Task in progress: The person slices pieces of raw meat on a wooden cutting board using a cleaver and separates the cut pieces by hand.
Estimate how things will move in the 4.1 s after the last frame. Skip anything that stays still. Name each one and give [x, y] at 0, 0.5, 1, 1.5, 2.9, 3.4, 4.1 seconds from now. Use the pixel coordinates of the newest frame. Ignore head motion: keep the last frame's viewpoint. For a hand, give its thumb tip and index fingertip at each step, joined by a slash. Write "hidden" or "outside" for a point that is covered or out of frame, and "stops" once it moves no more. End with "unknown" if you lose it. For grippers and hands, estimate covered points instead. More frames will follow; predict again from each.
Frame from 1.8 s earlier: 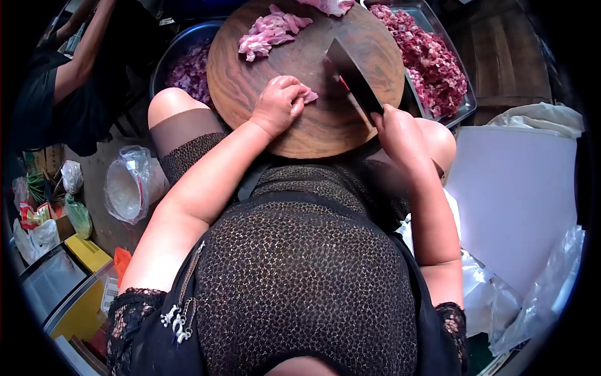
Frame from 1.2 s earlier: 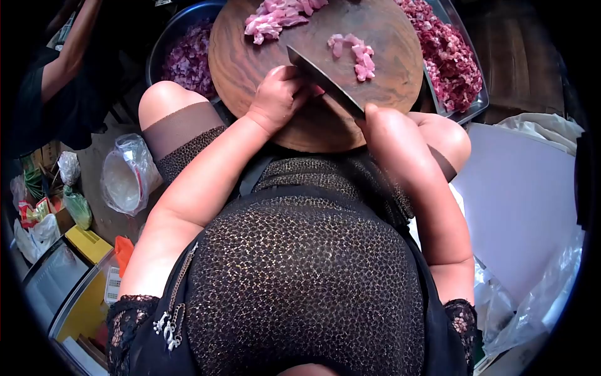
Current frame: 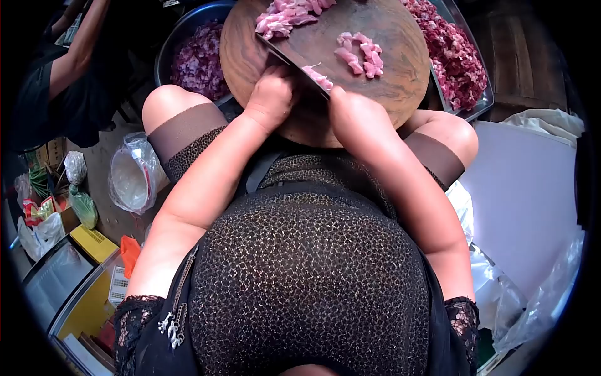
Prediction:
cleaver: [294, 66] [324, 86] [275, 62] [397, 41] [386, 41] stops
small bunch of raw meat strips: [308, 80] [297, 85] [293, 72] hidden hidden hidden hidden
short raw meat strip: hidden hidden hidden hidden hidden [308, 19] [314, 76]
left hand: [298, 88]/[304, 81] [293, 93]/[291, 88] [298, 96]/[298, 85] [338, 55]/[362, 41] [304, 90]/[289, 81] [305, 24]/[296, 20] [312, 85]/[298, 61]
right hand: [339, 104]/[343, 108] [360, 129]/[369, 130] [323, 98]/[322, 99] [413, 84]/[416, 84] [401, 66]/[407, 76] [403, 68]/[401, 72] [401, 68]/[406, 75]

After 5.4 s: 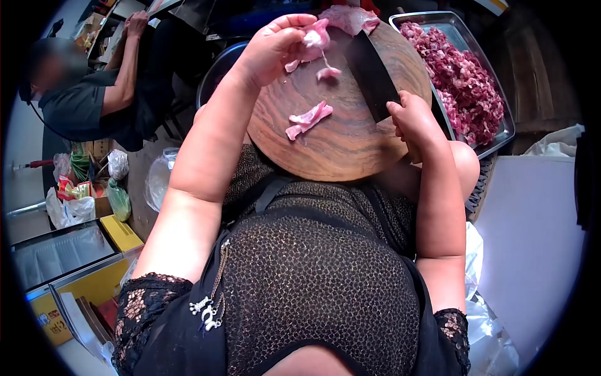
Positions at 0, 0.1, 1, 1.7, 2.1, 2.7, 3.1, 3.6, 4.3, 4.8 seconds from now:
cleaver: [372, 77] [371, 76] [375, 110] [349, 95] [362, 97] [336, 75] [348, 92] [324, 71] [359, 129] [358, 128]
raw meat scrap: [329, 72] [331, 77] [331, 77] [332, 85] [326, 82] [323, 82] [321, 81] hidden hidden hidden
fatty raw meat piece: [313, 39] [297, 58] [288, 58] [288, 58] [288, 58] hidden hidden hidden hidden hidden
left hand: [303, 33]/[314, 23] [293, 55]/[302, 45] [293, 44]/[283, 34] [328, 84]/[321, 75] [305, 72]/[311, 69] [326, 90]/[330, 76] [312, 79]/[308, 72] [326, 86]/[329, 78] [276, 67]/[282, 63] [325, 78]/[345, 58]
right hand: [387, 103]/[394, 110] [390, 104]/[390, 109] [383, 141]/[388, 150] [363, 124]/[366, 141] [372, 133]/[375, 143] [355, 108]/[367, 111] [363, 131]/[374, 137] [345, 105]/[357, 109] [375, 171]/[385, 176] [370, 171]/[380, 174]

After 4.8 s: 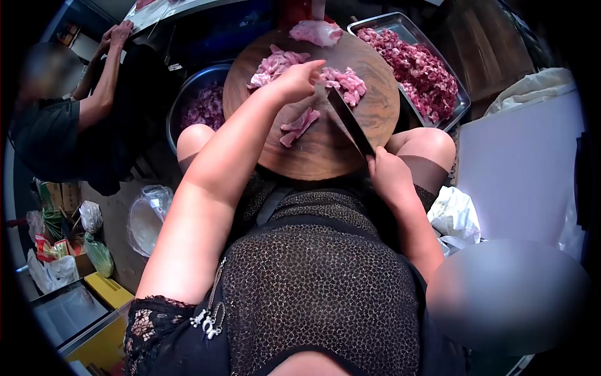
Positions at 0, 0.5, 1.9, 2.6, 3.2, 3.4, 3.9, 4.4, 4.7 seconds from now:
cleaver: [350, 123] [349, 121] [346, 121] [293, 108] [327, 118] [313, 124] [279, 106] [322, 120] [306, 128]
thin raw meat strip: [300, 128] [300, 128] [300, 127] [302, 120] [303, 123] [302, 119] [297, 112] [293, 126] [297, 121]
left hand: [309, 86]/[323, 66] [255, 94]/[255, 84] [287, 122]/[288, 112] [306, 125]/[310, 113] [301, 130]/[298, 114] [302, 126]/[301, 120] [298, 129]/[299, 121] [298, 130]/[282, 103] [297, 131]/[296, 122]
right hand: [369, 156]/[377, 158] [371, 155]/[377, 158] [372, 151]/[375, 150] [334, 127]/[335, 127] [359, 146]/[369, 148] [355, 148]/[356, 150] [321, 123]/[323, 126] [355, 149]/[363, 151] [345, 151]/[350, 153]

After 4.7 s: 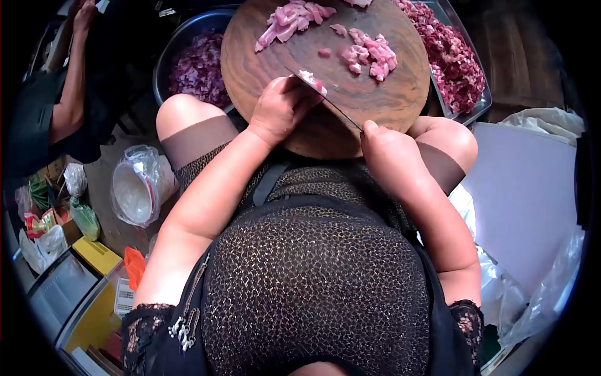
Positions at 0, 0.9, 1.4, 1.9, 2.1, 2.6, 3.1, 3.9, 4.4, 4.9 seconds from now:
cleaver: [326, 100] [382, 93] [319, 96] [276, 60] [338, 91] [314, 113] [361, 58] [376, 57] [387, 56] [384, 57]
thin raw meat strip: [314, 87] [307, 96] [304, 100] [302, 104] [299, 103] hidden hidden hidden hidden hidden
long raw meat strip: hidden hidden hidden hidden hidden hidden hidden [290, 24] [346, 47] [333, 96]
left hand: [313, 101]/[313, 91] [305, 102]/[305, 76] [304, 102]/[306, 93] [297, 97]/[303, 95] [271, 87]/[275, 72] [301, 118]/[308, 111] [305, 81]/[308, 67] [280, 30]/[271, 35] [341, 53]/[331, 61] [293, 34]/[282, 29]
right hand: [369, 137]/[374, 140] [399, 135]/[403, 136] [359, 133]/[365, 138] [322, 92]/[323, 92] [370, 118]/[378, 118] [359, 138]/[363, 138] [386, 97]/[391, 97] [392, 84]/[390, 92] [397, 82]/[398, 90] [396, 84]/[400, 91]

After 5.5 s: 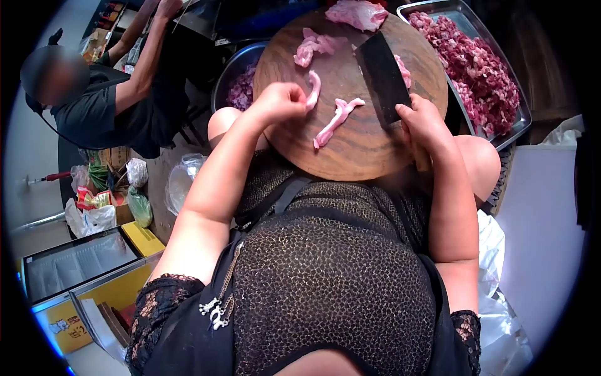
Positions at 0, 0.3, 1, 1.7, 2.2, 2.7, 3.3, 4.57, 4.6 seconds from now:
curved raw meat strip: [313, 91] [305, 114] [330, 111] stops
thick raw meat strip: hidden hidden hidden [302, 47] [284, 33] [326, 100] [325, 100] [330, 98] [330, 98]
left hand: [306, 110]/[301, 107] [307, 104]/[296, 103] [333, 87]/[327, 84] [294, 61]/[288, 59] [281, 23]/[291, 21] [319, 113]/[304, 107] [308, 70]/[299, 68] [327, 110]/[314, 96] [326, 112]/[313, 96]

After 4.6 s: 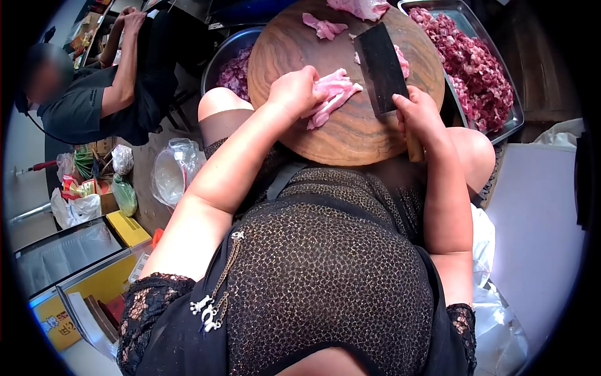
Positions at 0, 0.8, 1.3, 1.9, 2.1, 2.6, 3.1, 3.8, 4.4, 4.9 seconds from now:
cleaver: [380, 69] [350, 88] [338, 72] [364, 77] [346, 94] [296, 50] [344, 103] [335, 72] [287, 58] [335, 85]
long raw meat strip: [333, 103] [331, 104] [328, 104] [324, 104] [331, 97] [331, 104] [327, 99] [321, 108] [321, 113] [317, 103]
thick raw meat strip: [327, 83] [334, 80] [333, 83] [332, 88] [333, 89] [332, 88] [332, 87] [320, 97] stops
left hand: [323, 95]/[311, 79] [328, 83]/[328, 77] [341, 90]/[348, 78] [333, 89]/[325, 70] [328, 98]/[330, 83] [333, 99]/[333, 86] [330, 103]/[328, 92] [314, 111]/[308, 84] [322, 108]/[320, 97] [316, 108]/[309, 89]
right hand: [393, 95]/[395, 101] [378, 126]/[382, 118] [368, 106]/[376, 108] [388, 120]/[399, 124] [376, 131]/[385, 132] [336, 70]/[340, 70] [378, 139]/[384, 139] [364, 111]/[377, 112] [327, 89]/[330, 87] [363, 117]/[377, 119]

